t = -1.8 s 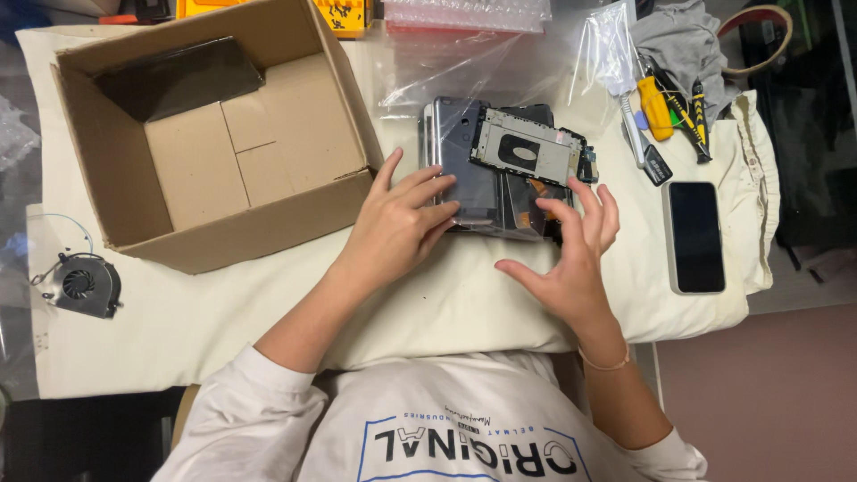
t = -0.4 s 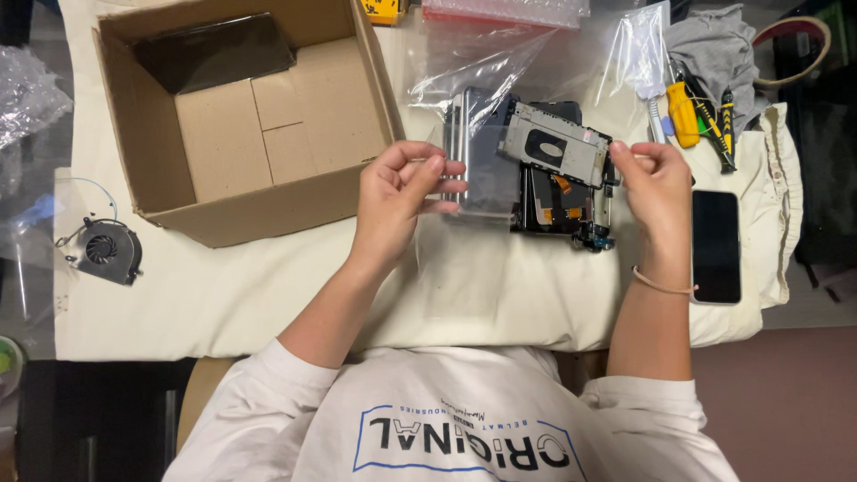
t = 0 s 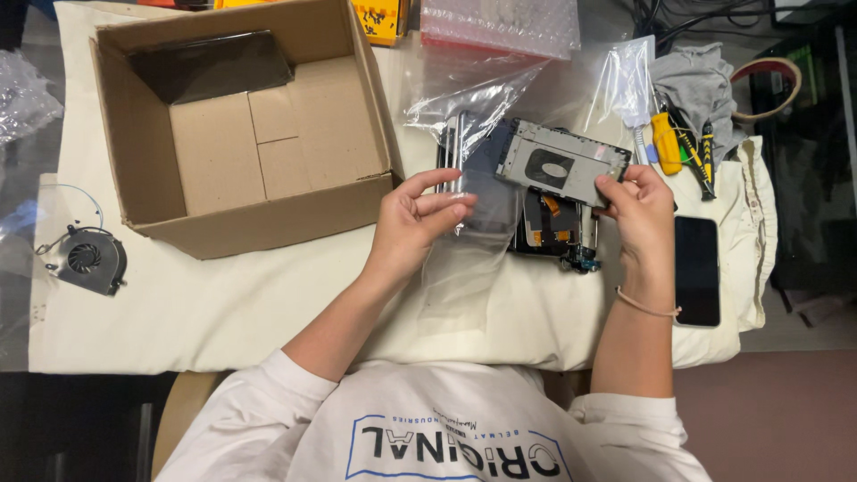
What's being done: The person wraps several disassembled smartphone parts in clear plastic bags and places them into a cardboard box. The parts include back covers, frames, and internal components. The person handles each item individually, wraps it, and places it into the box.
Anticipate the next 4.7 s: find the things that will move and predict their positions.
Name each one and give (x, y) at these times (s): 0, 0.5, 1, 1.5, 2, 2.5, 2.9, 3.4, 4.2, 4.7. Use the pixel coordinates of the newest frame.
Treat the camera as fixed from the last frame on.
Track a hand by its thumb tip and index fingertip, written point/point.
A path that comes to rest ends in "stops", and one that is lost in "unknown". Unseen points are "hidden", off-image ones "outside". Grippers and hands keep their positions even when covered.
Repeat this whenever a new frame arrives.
gray metal phone frame: (562, 163) (593, 156) (582, 155) (597, 152) (582, 159) (558, 181) (558, 188) (500, 228) (478, 245) (467, 260)
clear plastic bag: (466, 265) (463, 269) (466, 266) (460, 272) (460, 272) (456, 269) (468, 258) (481, 247) (473, 249) (472, 251)
left hand: (464, 209)/(454, 174) (470, 206)/(465, 201) (479, 228)/(463, 193) (479, 227)/(455, 180) (482, 233)/(463, 185) (475, 222)/(473, 204) (472, 219)/(475, 209) (484, 224)/(471, 180) (463, 219)/(451, 186) (435, 240)/(416, 196)
right hand: (600, 177)/(614, 178) (652, 151)/(683, 133) (643, 146)/(676, 121) (656, 144)/(691, 120) (640, 150)/(673, 125) (616, 158)/(639, 125) (608, 160)/(625, 128) (526, 200)/(532, 168) (518, 215)/(513, 216) (495, 259)/(494, 234)

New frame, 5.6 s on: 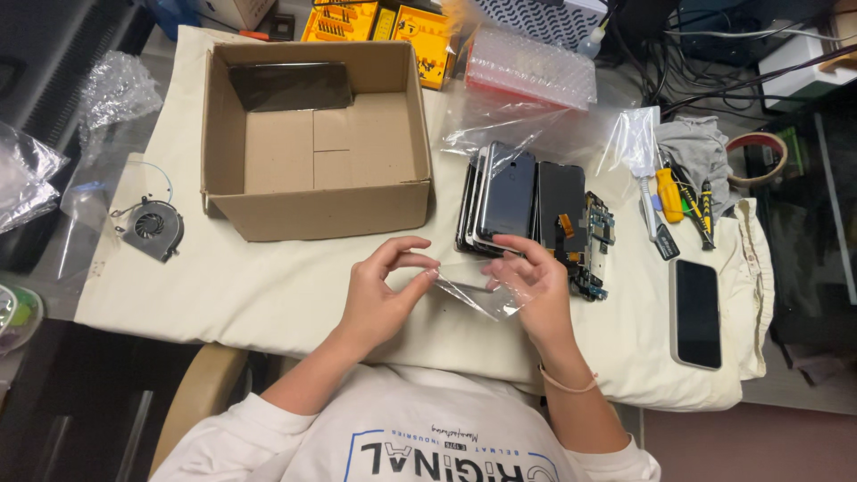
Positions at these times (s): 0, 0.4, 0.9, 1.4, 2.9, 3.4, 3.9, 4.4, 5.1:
gray metal phone frame: (469, 281) (466, 285) (465, 279) (487, 247) (326, 143) (261, 81) (281, 77) stops
clear plastic bag: (479, 285) (471, 265) (469, 279) (487, 247) (325, 139) (262, 81) (281, 77) stops
left hand: (434, 277)/(430, 246) (440, 275)/(421, 228) (444, 277)/(451, 272) (444, 241)/(449, 218) (284, 174)/(279, 165) (243, 97)/(241, 57) (242, 70)/(250, 87) (255, 62)/(261, 67) (229, 55)/(241, 48)
right hand: (490, 266)/(494, 240) (488, 274)/(506, 238) (514, 272)/(518, 252) (550, 231)/(546, 228) (347, 102)/(339, 103) (284, 72)/(273, 69) (311, 82)/(307, 73) (315, 65)/(311, 70) (314, 67)/(323, 49)

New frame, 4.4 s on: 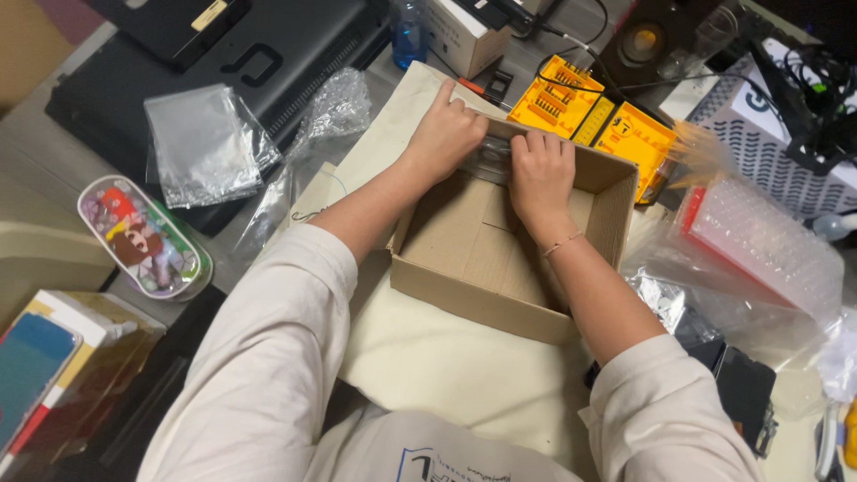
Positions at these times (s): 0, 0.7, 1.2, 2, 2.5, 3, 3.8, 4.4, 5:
gray metal phone frame: (490, 155) (491, 161) (500, 177) stops
clear plastic bag: (490, 155) (491, 160) (501, 175) stops
black phone screen panel with orange flex cable: (743, 395) (743, 395) (743, 395) (743, 395) (743, 395) (743, 395) (743, 395) (743, 395) (743, 421)
clear plastic bag: hidden hidden (725, 327) (767, 385) outside outside outside (624, 481) outside
left hand: (467, 126)/(470, 131) (451, 118)/(466, 116) (586, 363)/(601, 353) (684, 472)/(691, 414) (668, 464)/(682, 459) (544, 388)/(544, 373) (674, 441)/(692, 411) (644, 398)/(661, 389) (643, 395)/(659, 398)
right hand: (526, 152)/(521, 157) (523, 153)/(545, 145) (606, 328)/(610, 298) (807, 359)/(801, 357) (714, 449)/(715, 456) outside (686, 436)/(678, 409) (755, 444)/(778, 446) (738, 471)/(756, 472)

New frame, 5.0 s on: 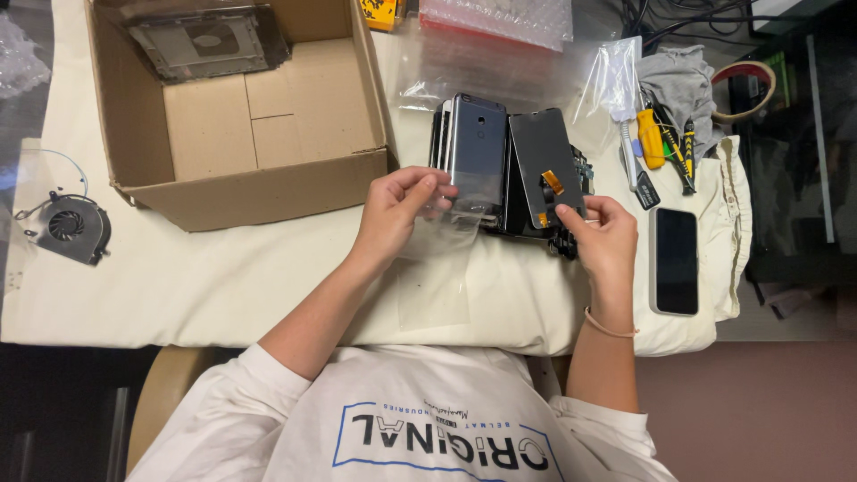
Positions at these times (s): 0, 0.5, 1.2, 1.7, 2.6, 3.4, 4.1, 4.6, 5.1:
black phone screen panel with orange flex cable: (546, 167) (571, 172) (600, 162) (543, 172) (532, 196) (480, 223) (460, 236) (451, 249) (448, 261)
left hand: (433, 180)/(449, 177) (437, 184)/(454, 183) (447, 194)/(462, 190) (460, 217)/(468, 206) (470, 221)/(481, 198) (471, 226)/(478, 192) (454, 226)/(459, 195) (453, 217)/(465, 204) (453, 237)/(447, 181)
right hand: (560, 210)/(576, 204) (614, 189)/(616, 186) (619, 176)/(630, 175) (579, 165)/(615, 142) (548, 190)/(575, 152) (495, 212)/(504, 153) (501, 218)/(478, 208) (494, 223)/(480, 198) (474, 227)/(477, 212)

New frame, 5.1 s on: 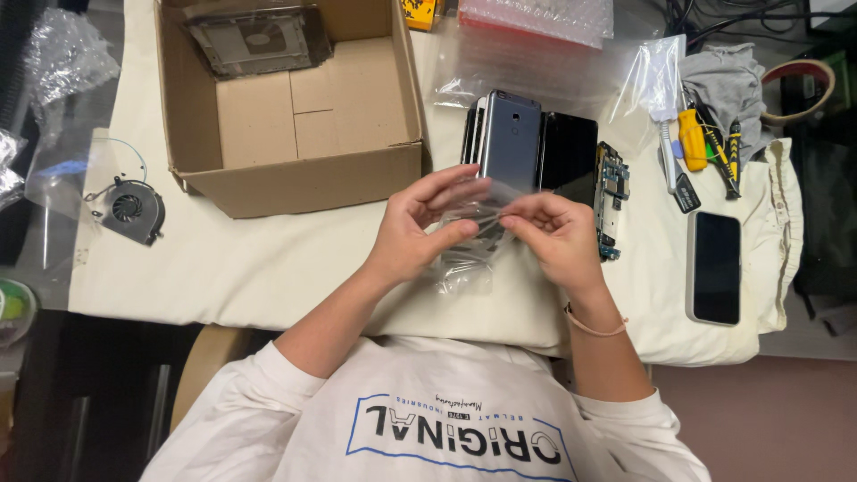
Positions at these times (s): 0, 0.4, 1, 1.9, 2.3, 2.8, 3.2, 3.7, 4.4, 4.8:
black phone screen panel with orange flex cable: (479, 234) (482, 233) (482, 233) (476, 233) (476, 235) (476, 254) (475, 253) (446, 236) (436, 224) (321, 88)
clear plastic bag: (473, 241) (490, 224) (485, 233) (476, 239) (500, 246) (481, 240) (477, 256) (446, 236) (438, 221) (319, 85)
left hand: (482, 228)/(478, 172) (468, 221)/(475, 204) (455, 225)/(459, 203) (449, 224)/(452, 216) (443, 236)/(442, 207) (456, 300)/(447, 279) (447, 257)/(449, 250) (401, 246)/(404, 236) (368, 208)/(376, 204) (217, 78)/(221, 65)
right hand: (502, 221)/(506, 207) (515, 217)/(520, 202) (516, 222)/(522, 206) (498, 225)/(500, 216) (501, 224)/(506, 206) (503, 209)/(518, 163) (492, 217)/(498, 188) (477, 222)/(477, 221) (503, 212)/(505, 208) (375, 63)/(370, 49)

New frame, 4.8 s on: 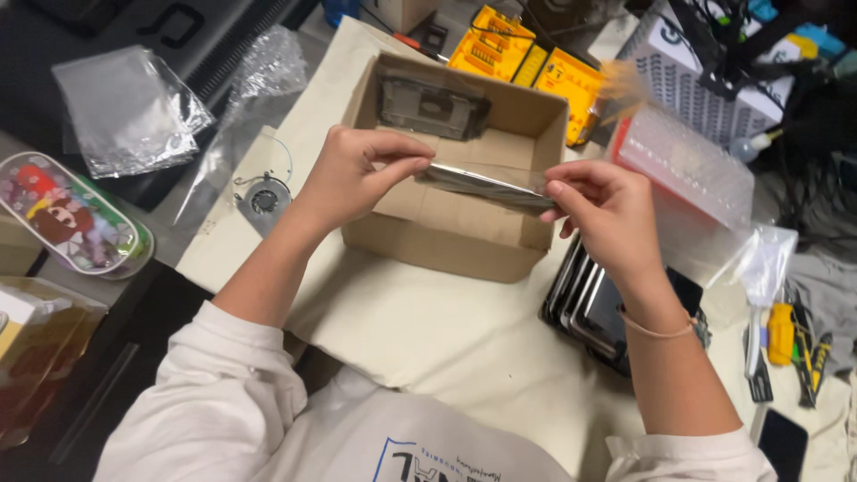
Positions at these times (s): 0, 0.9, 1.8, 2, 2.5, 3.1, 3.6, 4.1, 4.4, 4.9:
black phone screen panel with orange flex cable: (489, 186) (438, 116) stops
clear plastic bag: (489, 183) (438, 113) stops
clear plastic bag: hidden hidden hidden hidden hidden (669, 219) (669, 219) (677, 223) (709, 232) (791, 345)
left hand: (425, 161)/(435, 154) (381, 96)/(381, 107) (369, 68)/(389, 64) (367, 65)/(387, 62) (452, 118)/(455, 116) (594, 244)/(617, 216) (597, 170)/(601, 157) (598, 173)/(607, 164) (648, 198)/(665, 145) (797, 312)/(808, 311)
right hand: (550, 189)/(549, 175) (478, 109)/(476, 105) (492, 95)/(492, 90) (495, 94)/(492, 91) (515, 107)/(521, 92) (718, 268)/(735, 255) (728, 251)/(765, 250) (749, 270)/(761, 267) (783, 273)/(786, 272) (842, 374)/outside

